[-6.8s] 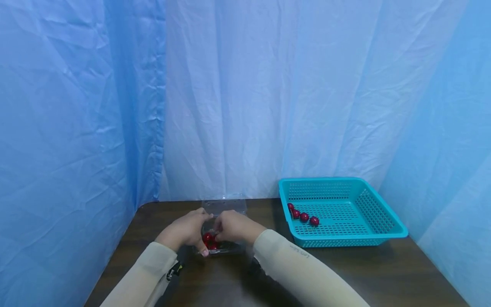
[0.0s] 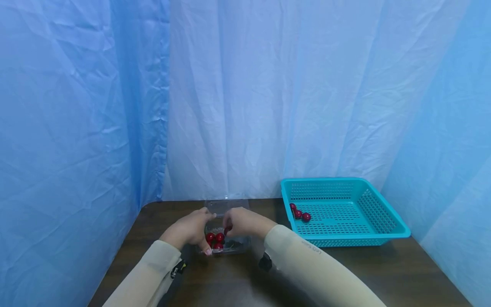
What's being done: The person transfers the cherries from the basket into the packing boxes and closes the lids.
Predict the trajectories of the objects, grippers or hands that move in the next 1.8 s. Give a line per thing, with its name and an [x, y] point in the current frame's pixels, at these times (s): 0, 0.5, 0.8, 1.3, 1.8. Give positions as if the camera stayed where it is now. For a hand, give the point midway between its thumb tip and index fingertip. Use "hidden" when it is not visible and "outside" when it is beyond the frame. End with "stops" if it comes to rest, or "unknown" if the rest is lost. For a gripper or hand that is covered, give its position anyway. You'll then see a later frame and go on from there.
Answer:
red cherry: [228, 229] [222, 239] stops

